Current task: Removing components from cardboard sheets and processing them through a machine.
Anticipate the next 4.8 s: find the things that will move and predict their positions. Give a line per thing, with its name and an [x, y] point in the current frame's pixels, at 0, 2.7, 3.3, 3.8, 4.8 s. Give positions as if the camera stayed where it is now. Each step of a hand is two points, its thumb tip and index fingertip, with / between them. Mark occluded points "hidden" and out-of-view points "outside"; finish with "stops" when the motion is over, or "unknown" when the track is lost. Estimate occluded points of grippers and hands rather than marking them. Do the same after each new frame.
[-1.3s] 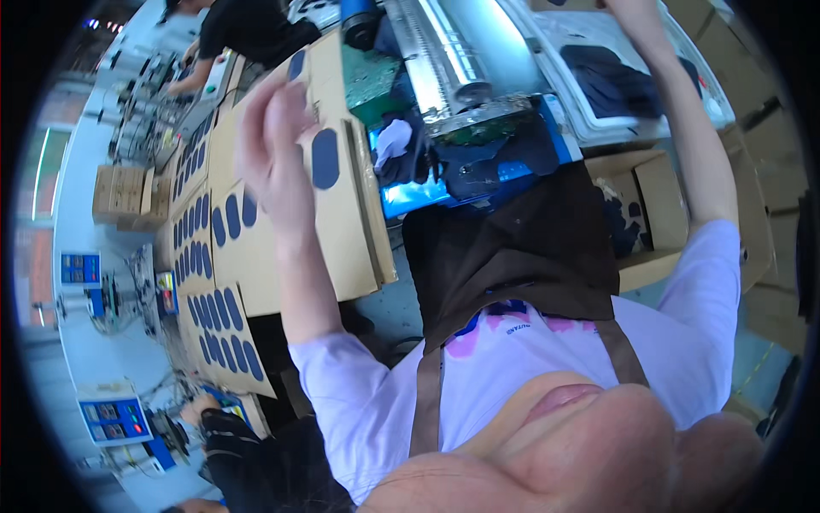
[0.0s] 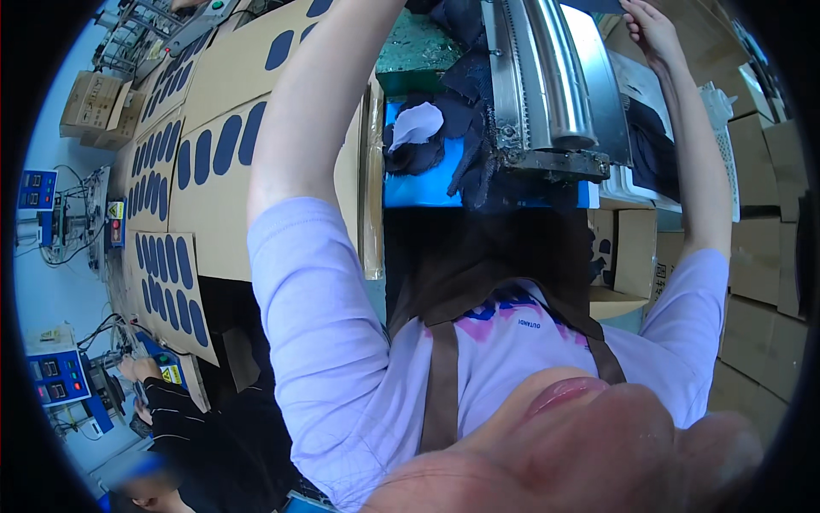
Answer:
dark navy oval fabric piece: [594, 5] [337, 194] [341, 200] stops
left hand: outside [325, 223]/[320, 213] [302, 238]/[290, 222] [321, 177]/[306, 151] outside
right hand: [626, 3]/[624, 4] [671, 140]/[669, 123] [626, 100]/[641, 103] [647, 101]/[646, 98] outside

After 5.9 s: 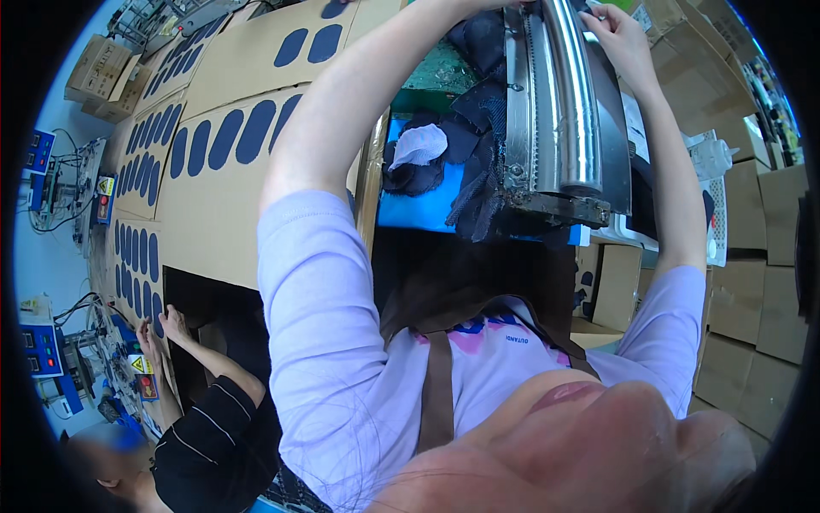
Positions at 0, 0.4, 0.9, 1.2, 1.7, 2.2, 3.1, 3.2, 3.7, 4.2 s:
dark navy oval fabric piece: [583, 12] [492, 28] [339, 98] [265, 155] [287, 196] [278, 217] stops
dark navy oval fabric piece: hidden hidden hidden hidden hidden hidden [616, 145] [620, 139] [663, 83] [648, 67]
left hand: outside/[512, 5] outside [282, 62]/[277, 68] [250, 165]/[245, 153] [274, 218]/[272, 205] [227, 243]/[221, 232] [333, 149]/[346, 131] [346, 138]/[361, 118] [685, 92]/[673, 38] [640, 41]/[640, 12]
right hand: [590, 19]/[592, 18] [648, 60]/[644, 49] [678, 124]/[675, 107] [667, 129]/[663, 114] [677, 154]/[674, 140] [641, 166]/[654, 172] [620, 145]/[628, 142] [627, 134]/[633, 136] [701, 104]/[694, 92] [679, 60]/[668, 62]

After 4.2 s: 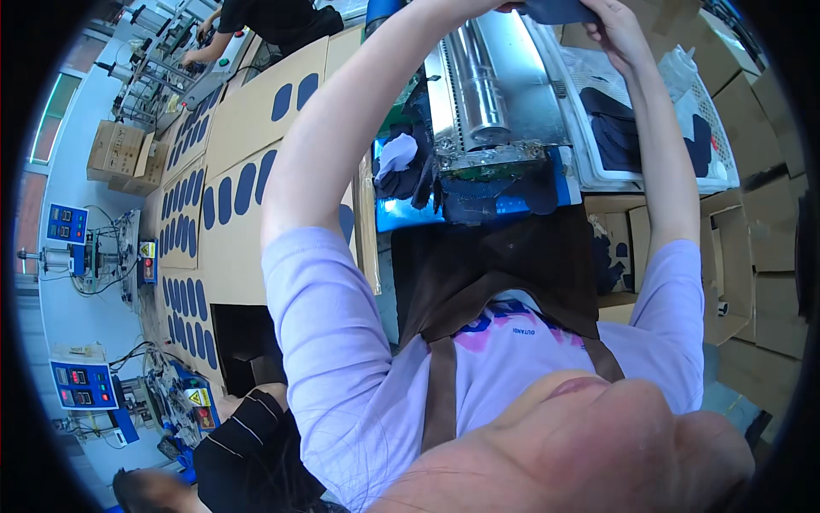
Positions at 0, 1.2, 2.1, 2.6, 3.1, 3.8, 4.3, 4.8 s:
dark navy oval fabric piece: [557, 10] outside [327, 109] [257, 189] [271, 239] [277, 236] [277, 236] hidden
left hand: outside [444, 1]/[431, 17] [308, 19]/[307, 27] [240, 206]/[235, 197] [269, 260]/[261, 250] [271, 236]/[259, 224] [284, 214]/[274, 199] outside
right hand: outside [501, 2]/[516, 6] [621, 36]/[616, 29] [623, 57]/[621, 52] [624, 69]/[625, 67] [592, 105]/[613, 102] [605, 77]/[605, 77] outside

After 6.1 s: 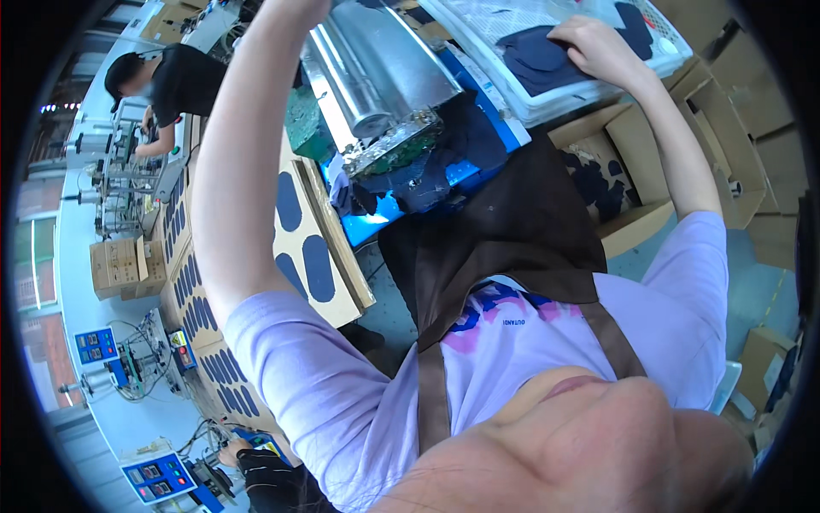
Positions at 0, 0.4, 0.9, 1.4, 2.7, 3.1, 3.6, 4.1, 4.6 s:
dark navy oval fabric piece: hidden [404, 5] outside outside hidden [224, 274] [255, 298] [256, 285] [250, 304]
left hand: outside outside [292, 18]/[297, 18] [320, 20]/[324, 29] [195, 231]/[195, 232] [222, 294]/[215, 292] [260, 318]/[253, 315] [260, 312]/[250, 306] [250, 323]/[233, 316]
right hand: [572, 41]/[553, 27] outside outside outside [560, 5]/[550, 1] [552, 5]/[541, 1] [568, 1]/outside unknown

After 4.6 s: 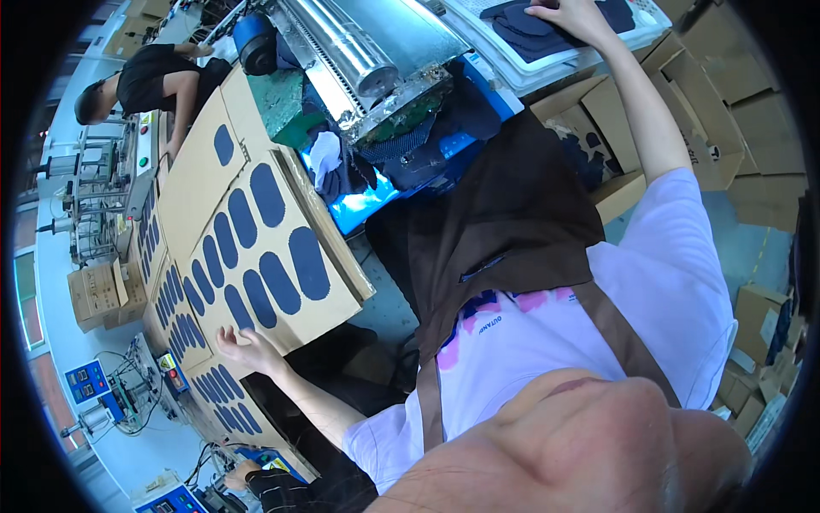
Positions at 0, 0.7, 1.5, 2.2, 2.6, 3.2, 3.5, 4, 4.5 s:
dark navy oval fabric piece: [525, 18] outside outside outside outside [281, 12] [218, 136] [191, 310] [228, 330]
left hand: [238, 333]/[219, 328] outside outside [286, 7]/[290, 10] [292, 1]/[292, 18] [228, 17]/[231, 26] [147, 141]/[151, 142] [176, 319]/[172, 318] [226, 331]/[223, 330]
right hand: [536, 11]/[543, 7] outside outside outside outside outside outside outside outside

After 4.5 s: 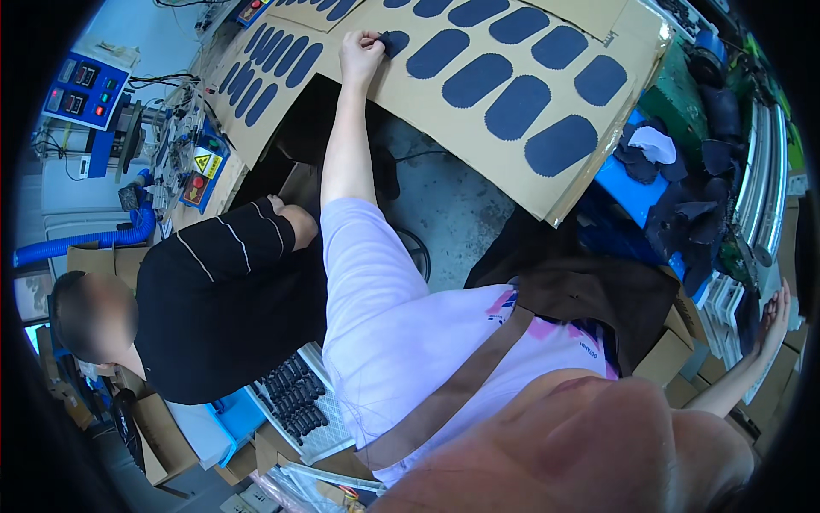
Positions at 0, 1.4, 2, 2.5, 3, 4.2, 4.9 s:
dark navy oval fabric piece: hidden hidden [741, 277] [738, 257] [764, 287] [649, 319] [662, 327]
left hand: [376, 41]/[374, 37] [360, 74]/[350, 59] [620, 40]/[607, 38] [698, 138]/[686, 137] [697, 226]/[699, 224] [563, 195]/[573, 130] [612, 210]/[634, 157]
right hand: [783, 295]/[785, 281] [762, 308]/[763, 298] [750, 270]/[757, 274] [740, 259]/[746, 258] [768, 292]/[772, 284] [663, 324]/[651, 308] [675, 335]/[661, 315]

